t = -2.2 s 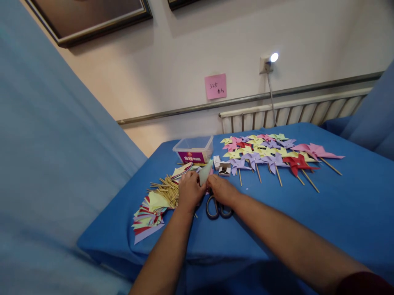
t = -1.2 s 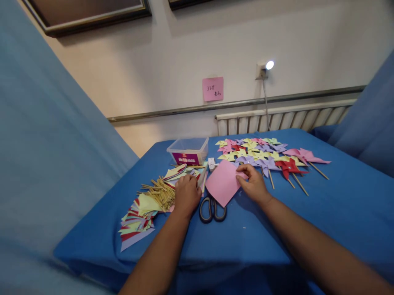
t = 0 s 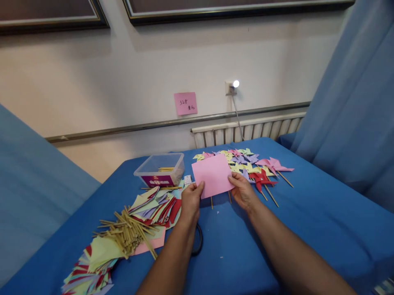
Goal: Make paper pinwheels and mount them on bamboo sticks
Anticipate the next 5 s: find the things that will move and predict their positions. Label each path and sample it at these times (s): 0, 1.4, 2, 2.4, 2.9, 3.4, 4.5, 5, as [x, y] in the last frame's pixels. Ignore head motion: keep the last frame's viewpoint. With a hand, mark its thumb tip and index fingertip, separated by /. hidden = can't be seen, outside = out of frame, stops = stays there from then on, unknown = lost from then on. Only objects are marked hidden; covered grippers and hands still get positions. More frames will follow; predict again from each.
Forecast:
pink square paper sheet: [213, 175] [213, 177] [209, 172] [213, 177] [215, 185] [220, 180] [216, 174] [214, 174]
left hand: [206, 182]/[204, 186] [201, 190]/[206, 179] [203, 184]/[204, 183] stops
right hand: [229, 176]/[230, 176] [223, 181]/[222, 182] [225, 181]/[226, 170] [229, 175]/[227, 176] [227, 178]/[225, 175] [229, 176]/[227, 174] [229, 179]/[232, 184] [228, 179]/[234, 181]

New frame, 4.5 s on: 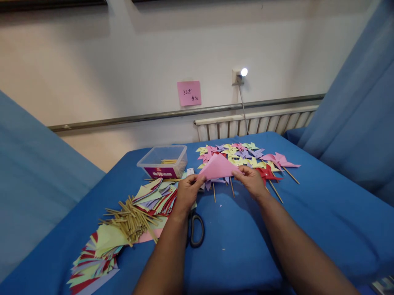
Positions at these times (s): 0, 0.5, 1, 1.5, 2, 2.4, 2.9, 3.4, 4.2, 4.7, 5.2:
pink square paper sheet: [219, 168] [217, 168] [213, 176] [223, 191] [224, 191] [223, 191] [223, 191] [223, 192] [222, 182] [218, 180] [219, 178]
left hand: [206, 177]/[206, 181] [204, 176]/[201, 180] [207, 179]/[204, 177] [216, 187]/[213, 194] [217, 187]/[214, 193] [217, 186]/[212, 195] [216, 185]/[213, 194] [216, 186]/[212, 195] [212, 180]/[203, 171] [224, 186]/[221, 181] [210, 178]/[207, 183]
right hand: [233, 173]/[235, 178] [231, 173]/[237, 175] [226, 179]/[232, 179] [225, 184]/[226, 188] [225, 184]/[232, 189] [225, 184]/[234, 191] [225, 184]/[233, 191] [225, 184]/[234, 191] [227, 179]/[231, 184] [224, 178]/[224, 182] [226, 177]/[234, 186]

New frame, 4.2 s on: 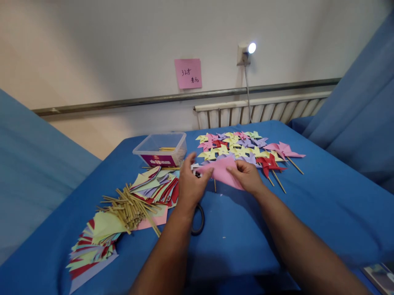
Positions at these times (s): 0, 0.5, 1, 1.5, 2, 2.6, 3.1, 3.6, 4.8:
pink square paper sheet: [222, 171] [218, 169] [219, 167] [217, 170] [218, 169] [223, 165] [225, 164] [222, 166] [216, 175]
left hand: [212, 169]/[202, 159] [224, 175]/[221, 171] [209, 167]/[206, 172] [190, 162]/[189, 166] [215, 170]/[215, 167] [233, 183]/[233, 181] [237, 190]/[233, 191] [226, 177]/[225, 178] [215, 171]/[211, 169]
right hand: [227, 169]/[231, 174] [224, 168]/[224, 171] [226, 167]/[235, 175] [226, 168]/[234, 177] [226, 168]/[227, 172] [232, 162]/[233, 172] [234, 160]/[235, 171] [231, 165]/[231, 173] [224, 169]/[226, 174]

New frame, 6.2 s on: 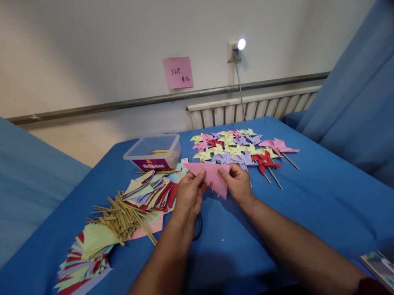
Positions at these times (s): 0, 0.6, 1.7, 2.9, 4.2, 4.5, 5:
left hand: [207, 171]/[205, 171] [207, 171]/[204, 169] [203, 173]/[201, 165] [199, 171]/[194, 171] [204, 170]/[202, 169] [215, 175]/[212, 181] [214, 174]/[212, 175]
right hand: [220, 170]/[222, 175] [222, 169]/[223, 175] [227, 165]/[227, 169] [231, 165]/[232, 168] [231, 163]/[232, 168] [227, 165]/[228, 169] [227, 165]/[228, 171]

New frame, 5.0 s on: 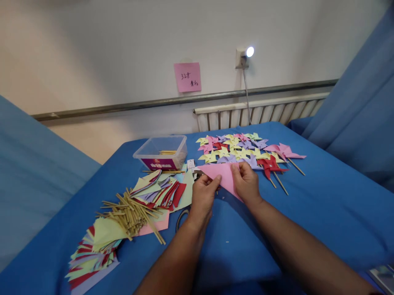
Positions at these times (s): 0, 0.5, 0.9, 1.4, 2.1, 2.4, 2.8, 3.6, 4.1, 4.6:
pink square paper sheet: [223, 175] [225, 175] [226, 174] [218, 169] [218, 177] [220, 176] [221, 186] [221, 177] [223, 167] [217, 161]
left hand: [221, 175]/[218, 176] [210, 170]/[211, 171] [222, 174]/[221, 178] [211, 170]/[212, 172] [215, 178]/[211, 168] [217, 175]/[213, 168] [219, 182]/[216, 173] [214, 176]/[198, 156] [215, 176]/[205, 156] [212, 172]/[212, 172]
right hand: [233, 167]/[234, 172] [234, 166]/[236, 173] [235, 164]/[236, 171] [226, 171]/[224, 171] [228, 170]/[230, 169] [231, 168]/[233, 169] [234, 169]/[232, 159] [231, 178]/[226, 175] [236, 171]/[231, 165] [236, 168]/[237, 168]

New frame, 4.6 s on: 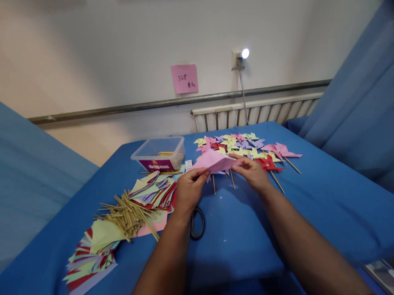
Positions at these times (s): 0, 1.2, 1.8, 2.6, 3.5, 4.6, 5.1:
pink square paper sheet: [214, 161] [217, 170] [219, 172] [215, 182] [220, 191] [219, 191] [215, 177]
left hand: [209, 172]/[209, 172] [210, 172]/[208, 177] [212, 173]/[212, 179] [210, 173]/[205, 183] [219, 177]/[216, 187] [218, 177]/[216, 187] [207, 169]/[209, 178]
right hand: [232, 168]/[233, 168] [232, 167]/[237, 154] [223, 173]/[227, 178] [227, 175]/[228, 171] [222, 180]/[227, 184] [221, 180]/[226, 181] [216, 184]/[216, 179]

